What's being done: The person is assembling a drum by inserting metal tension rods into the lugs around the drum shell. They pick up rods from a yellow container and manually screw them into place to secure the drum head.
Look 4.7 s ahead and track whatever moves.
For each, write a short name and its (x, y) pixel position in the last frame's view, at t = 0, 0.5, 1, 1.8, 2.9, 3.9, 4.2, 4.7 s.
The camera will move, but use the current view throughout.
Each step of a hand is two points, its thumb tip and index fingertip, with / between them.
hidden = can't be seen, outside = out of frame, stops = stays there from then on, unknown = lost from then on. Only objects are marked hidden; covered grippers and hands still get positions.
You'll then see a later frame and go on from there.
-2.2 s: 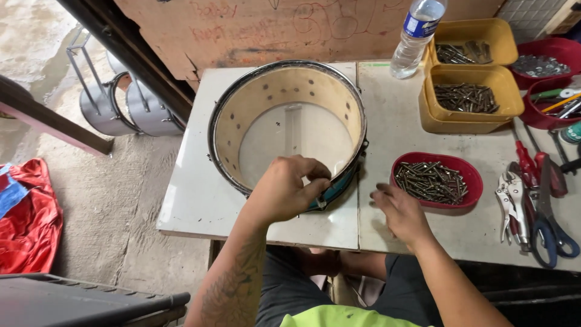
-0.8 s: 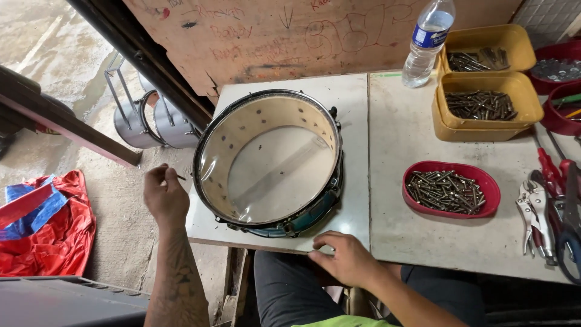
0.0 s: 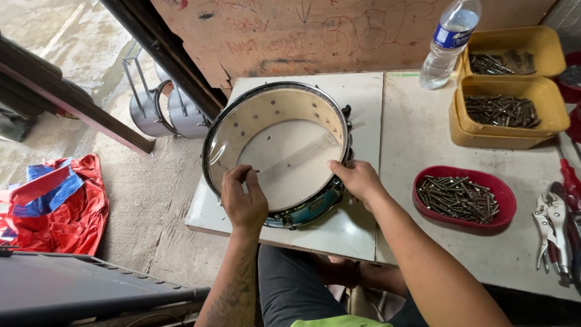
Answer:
teal snare drum: (277, 153) (279, 145) (279, 143) (280, 141) (285, 140) (288, 137) stops
metal tension rod: (255, 171) (271, 164) (317, 184) hidden (341, 181) (348, 175) stops
left hand: (249, 171)/(248, 167) (271, 164)/(269, 162) (316, 182)/(317, 177) (322, 187)/(326, 187) (335, 183)/(335, 178) (335, 198)/(339, 152) stops
right hand: (328, 161)/(339, 176) (316, 166)/(331, 186) (316, 168)/(334, 184) (319, 167)/(334, 184) (351, 187)/(349, 182) (351, 181)/(348, 175) stops

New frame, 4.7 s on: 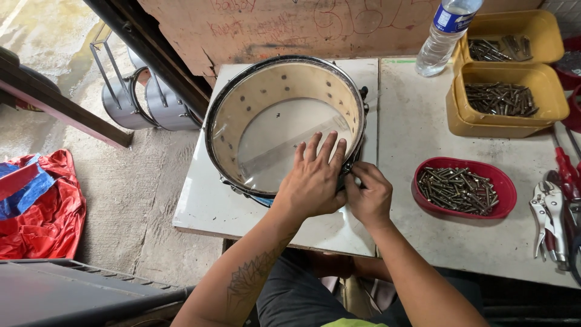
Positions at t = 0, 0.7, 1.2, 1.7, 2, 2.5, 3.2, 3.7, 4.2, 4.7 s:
metal tension rod: (348, 168) (348, 167) (349, 167) (348, 167) (349, 167) (358, 158) (364, 143) (365, 150) (365, 148) (369, 147)
left hand: (336, 198)/(341, 144) (336, 200)/(341, 144) (337, 199)/(341, 144) (336, 201)/(343, 144) (338, 199)/(343, 143) (351, 192)/(344, 134) (358, 165)/(346, 123) (354, 167)/(342, 123) (365, 184)/(339, 123) (370, 189)/(341, 122)
right hand: (349, 173)/(347, 170) (349, 173)/(349, 167) (349, 173)/(352, 167) (350, 173)/(348, 169) (348, 172)/(350, 166) (358, 165)/(362, 158) (368, 139)/(360, 136) (383, 142)/(362, 147) (367, 137)/(370, 126) (380, 146)/(366, 135)

